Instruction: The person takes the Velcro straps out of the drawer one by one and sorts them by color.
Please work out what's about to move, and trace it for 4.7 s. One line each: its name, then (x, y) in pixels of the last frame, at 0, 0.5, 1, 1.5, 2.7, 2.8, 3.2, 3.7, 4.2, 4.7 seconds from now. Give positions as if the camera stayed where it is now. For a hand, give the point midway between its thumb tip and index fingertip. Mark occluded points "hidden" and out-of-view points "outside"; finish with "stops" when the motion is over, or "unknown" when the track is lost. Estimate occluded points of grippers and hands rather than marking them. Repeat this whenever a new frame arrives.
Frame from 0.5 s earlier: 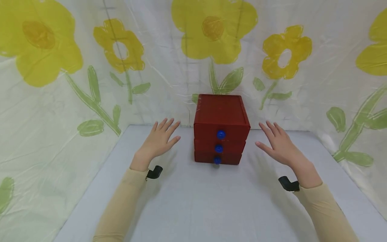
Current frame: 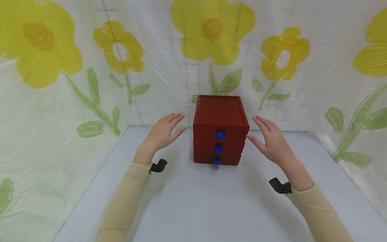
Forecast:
red top drawer with blue knob: (221, 133) (221, 133) (221, 133) (221, 133) (221, 134) (221, 135) (221, 139) (221, 144) (221, 147) (221, 151)
left hand: (181, 123) (189, 118) unknown
right hand: (249, 128) (234, 130) (223, 138) (218, 139) (217, 140) (217, 141) (218, 145) (218, 151) (218, 155) (219, 158)

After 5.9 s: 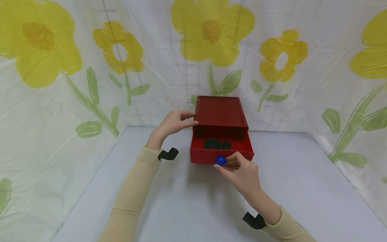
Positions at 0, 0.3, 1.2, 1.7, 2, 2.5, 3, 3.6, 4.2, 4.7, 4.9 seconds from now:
right hand: (218, 166) (219, 166) (236, 154) (238, 138) (232, 136) (226, 138) (223, 142) stops

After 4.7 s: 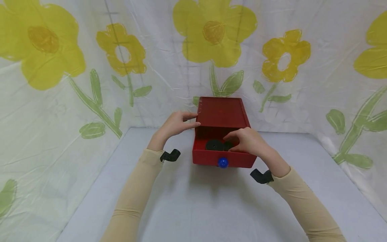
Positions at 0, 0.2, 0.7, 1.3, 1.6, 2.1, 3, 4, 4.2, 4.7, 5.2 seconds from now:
small black Velcro roll: (228, 145) (228, 145) (232, 140) (238, 135) (243, 133) (256, 131) (267, 138) (267, 144) (266, 146) (265, 149) (265, 151)
right hand: (223, 146) (224, 145) (228, 140) (235, 136) (240, 134) (252, 132) (264, 138) (264, 145) (263, 146) (262, 149) (263, 151)

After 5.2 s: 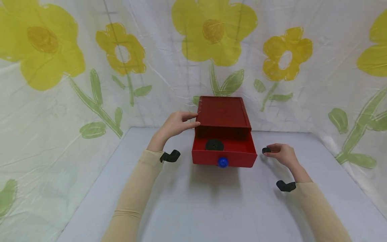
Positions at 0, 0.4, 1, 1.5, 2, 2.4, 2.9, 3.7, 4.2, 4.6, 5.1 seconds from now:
right hand: (264, 151) (261, 152) (261, 153) (262, 153) (264, 152) (267, 149) (267, 144) (257, 132) (242, 131) (229, 134) (218, 140)

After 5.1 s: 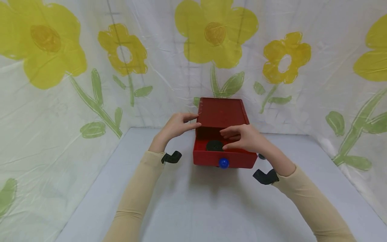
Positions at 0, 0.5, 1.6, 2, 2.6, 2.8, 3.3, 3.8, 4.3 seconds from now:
large black Velcro roll: (215, 146) (215, 146) (215, 146) (219, 142) (231, 136) (236, 135) (250, 132) (261, 133) (268, 139)
right hand: (219, 141) (216, 145) (214, 147) (218, 143) (230, 137) (235, 136) (248, 132) (261, 133) (267, 138)

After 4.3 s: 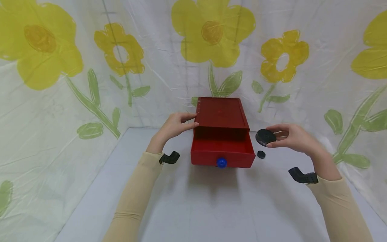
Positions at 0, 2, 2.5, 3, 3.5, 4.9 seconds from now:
large black Velcro roll: (266, 138) (275, 153) stops
right hand: (265, 137) (273, 153) (273, 154) (272, 154) (272, 154) (270, 143)

